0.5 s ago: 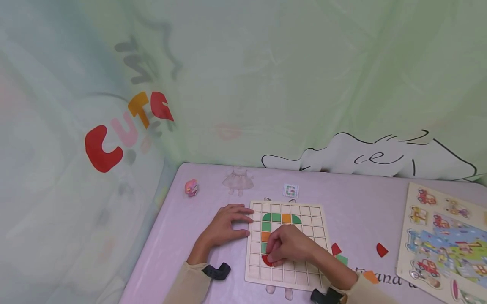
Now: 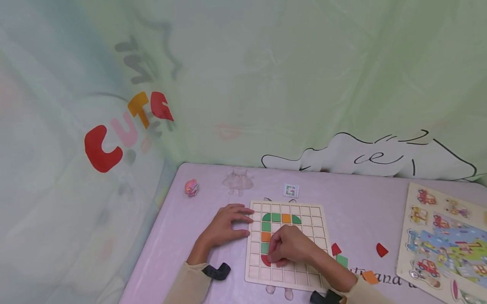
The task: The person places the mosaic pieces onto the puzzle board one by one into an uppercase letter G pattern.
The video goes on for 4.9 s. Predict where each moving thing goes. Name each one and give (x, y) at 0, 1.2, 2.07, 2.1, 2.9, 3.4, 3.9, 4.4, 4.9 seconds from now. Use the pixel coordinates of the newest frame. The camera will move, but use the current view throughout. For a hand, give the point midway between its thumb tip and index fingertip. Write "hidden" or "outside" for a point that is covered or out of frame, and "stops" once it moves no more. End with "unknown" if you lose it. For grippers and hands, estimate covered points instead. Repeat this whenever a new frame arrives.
light green square mosaic piece: (342, 261) (342, 261) (342, 261) (342, 261) (344, 261) (342, 251) (341, 250) (337, 246) (316, 245)
right hand: (279, 257) (304, 244) (351, 260) (351, 260) (353, 260) (353, 250) (354, 251) (348, 247) (324, 247)

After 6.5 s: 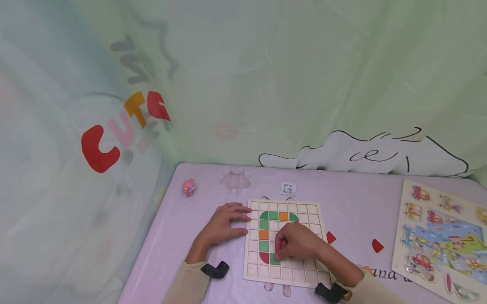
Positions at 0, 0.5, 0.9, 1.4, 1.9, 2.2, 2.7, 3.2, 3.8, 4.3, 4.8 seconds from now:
orange square mosaic piece: (366, 269) (366, 269) (366, 269) (366, 269) (366, 269) (366, 269) (366, 269) (359, 266) (354, 260) (353, 260) (342, 254)
right hand: (287, 254) (288, 255) (289, 255) (290, 255) (307, 247) (332, 250) (364, 261) (365, 260) (364, 258) (364, 256) (353, 251)

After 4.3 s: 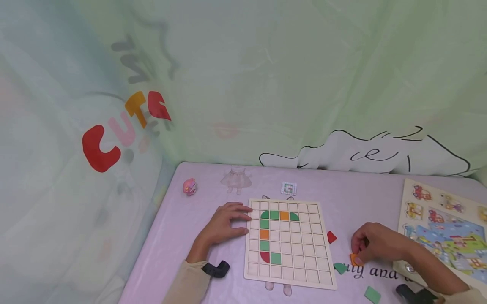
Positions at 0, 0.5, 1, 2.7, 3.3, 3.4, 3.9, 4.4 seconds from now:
orange square mosaic piece: (354, 259) (342, 254) (317, 251) (287, 260) stops
right hand: (365, 256) (354, 251) (327, 247) (297, 256) (298, 256) (298, 256) (298, 256) (303, 256)

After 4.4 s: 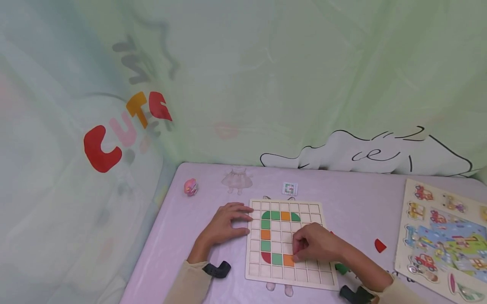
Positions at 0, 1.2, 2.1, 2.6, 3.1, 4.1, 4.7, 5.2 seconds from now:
green quarter-circle mosaic piece: (342, 269) (338, 267) (338, 265) (337, 266) (326, 256) (302, 260) stops
right hand: (305, 256) (347, 265) (349, 265) (349, 261) (337, 253) (314, 257) stops

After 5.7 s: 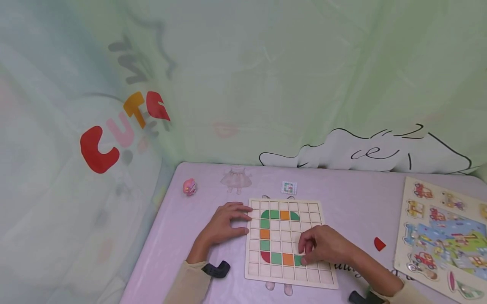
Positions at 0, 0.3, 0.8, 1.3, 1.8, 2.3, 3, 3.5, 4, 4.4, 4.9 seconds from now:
light green square mosaic piece: (373, 293) (373, 293) (373, 293) (373, 293) (373, 293) (373, 293) (370, 290) (360, 279) (351, 266) stops
right hand: (311, 257) (311, 257) (311, 257) (318, 254) (348, 257) (368, 273) (370, 274) (366, 271) (361, 265) stops

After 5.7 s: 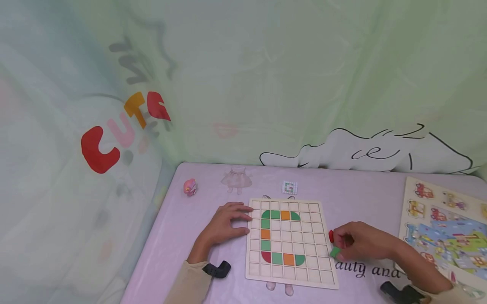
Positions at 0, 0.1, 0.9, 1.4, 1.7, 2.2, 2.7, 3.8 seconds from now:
light green square mosaic piece: (336, 253) (331, 251) (307, 244) (299, 247) stops
right hand: (348, 253) (343, 251) (317, 241) (310, 244) (309, 246) (310, 245) (312, 245) (341, 234)

